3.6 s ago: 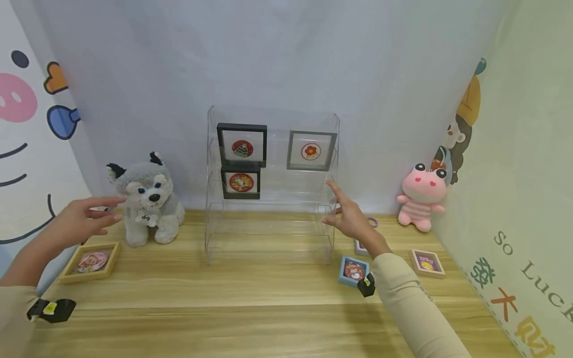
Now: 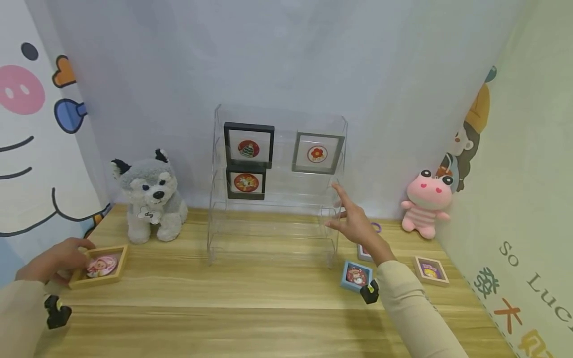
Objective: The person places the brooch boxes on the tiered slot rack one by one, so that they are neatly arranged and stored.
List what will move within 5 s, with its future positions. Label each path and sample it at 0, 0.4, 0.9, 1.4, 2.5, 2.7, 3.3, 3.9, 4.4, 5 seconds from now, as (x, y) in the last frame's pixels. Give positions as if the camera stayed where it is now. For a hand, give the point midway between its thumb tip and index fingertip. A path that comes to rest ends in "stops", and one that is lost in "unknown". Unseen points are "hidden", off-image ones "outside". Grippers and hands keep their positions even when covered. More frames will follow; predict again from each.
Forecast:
yellow brooch box with pink badge: hidden hidden hidden (99, 259) (147, 240) (165, 231) (222, 216) (270, 194) (292, 179) (305, 178)

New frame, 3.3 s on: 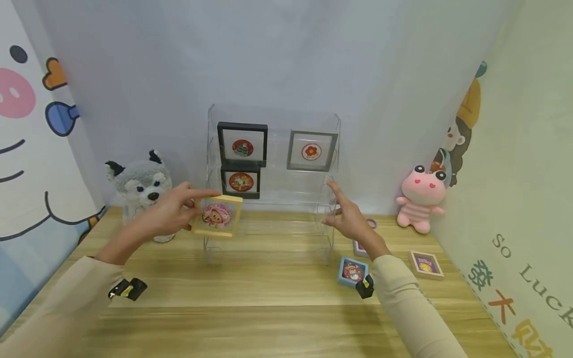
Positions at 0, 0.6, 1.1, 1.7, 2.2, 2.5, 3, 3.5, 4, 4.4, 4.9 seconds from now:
yellow brooch box with pink badge: (218, 216) (265, 193) (287, 177) (300, 176) (305, 183) stops
left hand: (213, 201) (257, 180) (277, 167) (291, 167) (295, 172) (296, 174) (294, 173) (293, 173) (280, 168) (246, 167) (217, 191)

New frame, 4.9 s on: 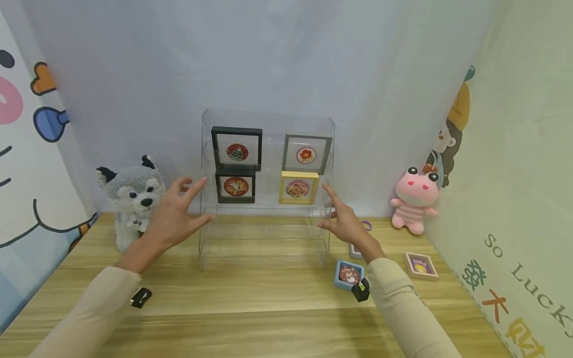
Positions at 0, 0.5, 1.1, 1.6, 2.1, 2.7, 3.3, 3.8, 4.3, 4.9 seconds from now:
right hand: (315, 203) (315, 202) (315, 201) (328, 207) (339, 238) (343, 265) (343, 269) (343, 269) (342, 270) (339, 260)

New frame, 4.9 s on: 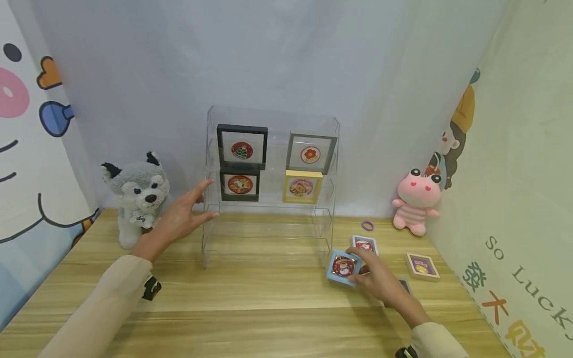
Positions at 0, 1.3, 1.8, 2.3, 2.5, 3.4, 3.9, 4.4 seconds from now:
light blue brooch box: (344, 267) (256, 209) (243, 214) (241, 220) stops
right hand: (341, 259) (260, 205) (247, 210) (244, 213) (245, 213) (284, 212) (330, 227) (361, 250)

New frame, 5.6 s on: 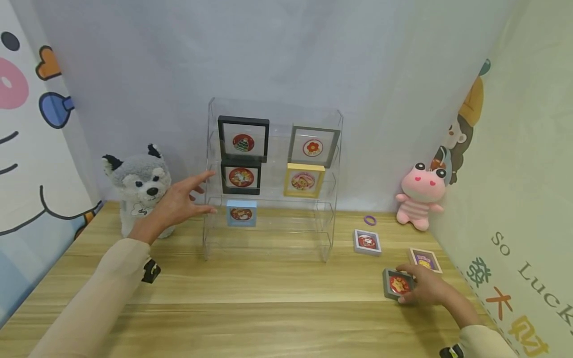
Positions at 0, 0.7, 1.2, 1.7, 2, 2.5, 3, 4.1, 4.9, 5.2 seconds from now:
small gray brooch box with star badge: (400, 285) (398, 282) (393, 279) (387, 272) (378, 252) (351, 218) (324, 205) (298, 208) (298, 214) (299, 216)
right hand: (387, 279) (384, 277) (383, 274) (379, 264) (373, 245) (347, 213) (320, 200) (295, 202) (297, 206) (300, 208)

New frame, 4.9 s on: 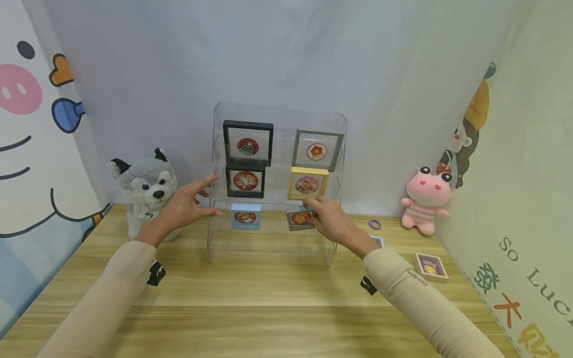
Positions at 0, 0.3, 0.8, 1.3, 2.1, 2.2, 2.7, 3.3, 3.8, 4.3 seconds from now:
right hand: (301, 210) (304, 211) (306, 209) (331, 195) (359, 228) (359, 232) (362, 240) (362, 239) (365, 237) (367, 236)

